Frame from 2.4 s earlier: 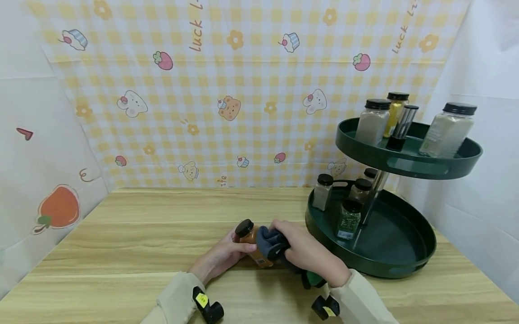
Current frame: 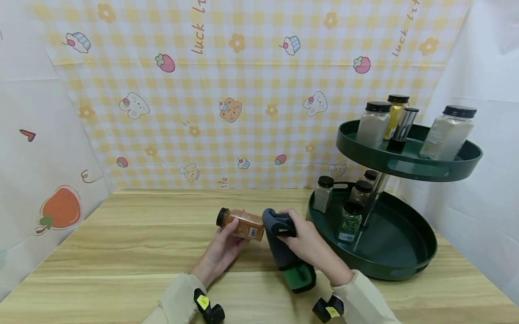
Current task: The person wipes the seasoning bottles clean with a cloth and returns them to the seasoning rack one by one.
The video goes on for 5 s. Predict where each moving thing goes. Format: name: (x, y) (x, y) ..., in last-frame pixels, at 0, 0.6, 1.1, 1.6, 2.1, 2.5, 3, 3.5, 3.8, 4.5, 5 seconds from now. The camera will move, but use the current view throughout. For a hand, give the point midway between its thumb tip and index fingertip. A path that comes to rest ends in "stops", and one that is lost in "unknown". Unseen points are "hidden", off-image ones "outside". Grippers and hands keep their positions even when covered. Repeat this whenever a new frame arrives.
dark gray and green cloth: (285, 252) (277, 253) (275, 256) (280, 246) (272, 255) (279, 244) (273, 255) (281, 244) (274, 255) (279, 249) (278, 250)
left hand: (237, 217) (243, 223) (246, 219) stops
right hand: (274, 226) (270, 226) (272, 229) (278, 216) (271, 227) (279, 216) (273, 225) (280, 216) (272, 227) (277, 221) (275, 219)

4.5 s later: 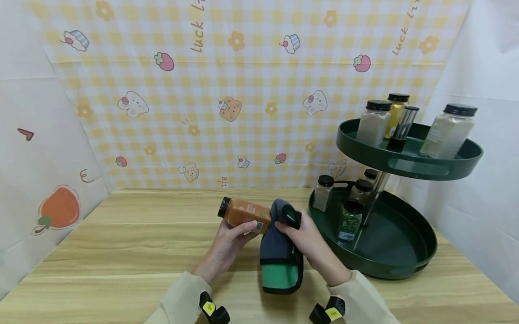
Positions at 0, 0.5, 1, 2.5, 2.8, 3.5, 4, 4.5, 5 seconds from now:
dark gray and green cloth: (279, 248) (278, 249) (279, 251) (280, 250) (283, 246) (275, 254) (283, 238) (281, 246) (277, 250)
right hand: (277, 220) (275, 219) (275, 223) (277, 220) (280, 216) (272, 227) (282, 211) (275, 224) (273, 227)

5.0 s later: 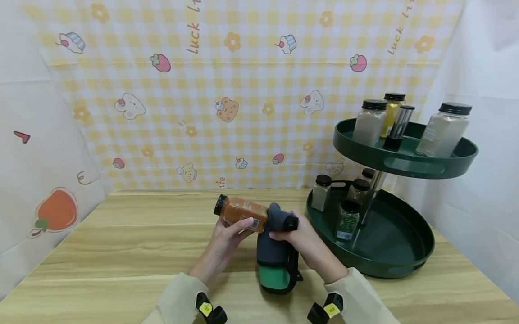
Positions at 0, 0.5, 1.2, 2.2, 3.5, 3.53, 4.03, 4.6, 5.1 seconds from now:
dark gray and green cloth: (275, 250) (283, 239) (270, 256) (292, 252) (264, 254) (266, 254) (270, 256) stops
dark green rotating lower tray of spice rack: (372, 237) (372, 237) (372, 237) (372, 237) (372, 237) (372, 237) (374, 222) (374, 222) (373, 232)
right hand: (271, 227) (281, 214) (273, 233) (282, 221) (262, 250) (264, 249) (337, 252) (345, 253) (319, 239)

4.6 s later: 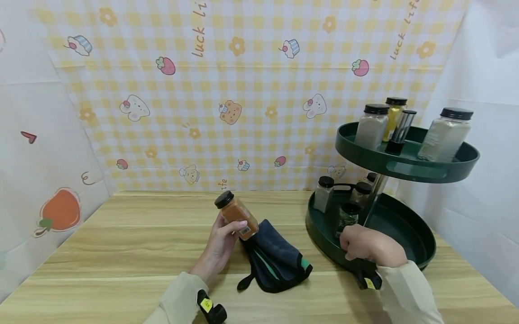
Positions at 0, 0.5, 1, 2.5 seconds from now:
dark green rotating lower tray of spice rack: (376, 225) (375, 235) (357, 229) hidden
right hand: (347, 256) (321, 241) (357, 257) unknown

